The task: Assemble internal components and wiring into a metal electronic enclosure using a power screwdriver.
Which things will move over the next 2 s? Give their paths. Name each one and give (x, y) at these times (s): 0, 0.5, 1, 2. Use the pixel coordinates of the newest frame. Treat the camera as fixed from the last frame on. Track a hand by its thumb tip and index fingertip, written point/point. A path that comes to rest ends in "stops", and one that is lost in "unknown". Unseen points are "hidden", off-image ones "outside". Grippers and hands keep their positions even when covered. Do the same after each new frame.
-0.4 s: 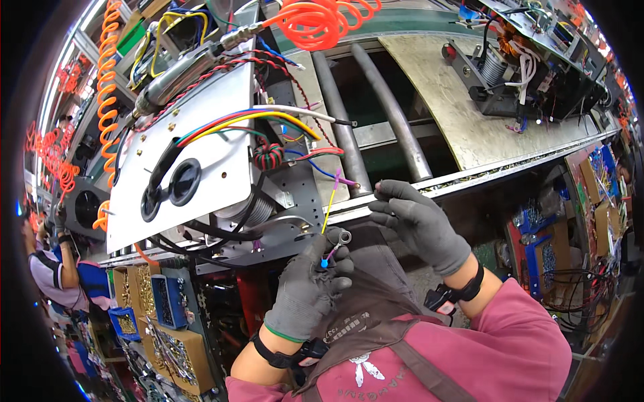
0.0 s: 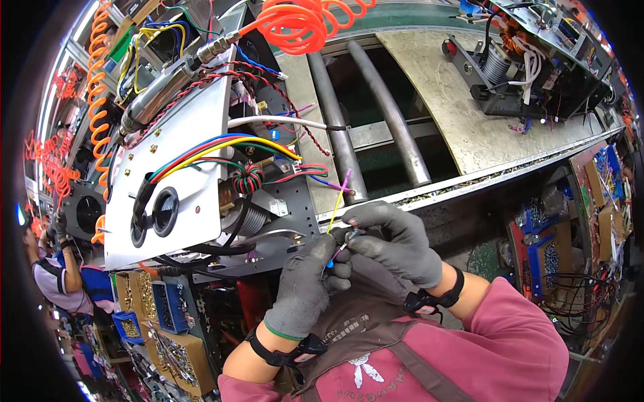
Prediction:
short yellow wire with purple and blue terminals: (333, 215) (335, 219) (323, 214) (313, 220)
small metal socket wrench: (349, 238) hidden hidden (287, 250)
left hand: (323, 239)/(341, 236) (331, 236)/(343, 242) (323, 229)/(336, 237) (285, 253)/(283, 243)
right hand: (363, 244)/(355, 221) (362, 247)/(343, 232) (348, 244)/(340, 227) (311, 230)/(302, 220)

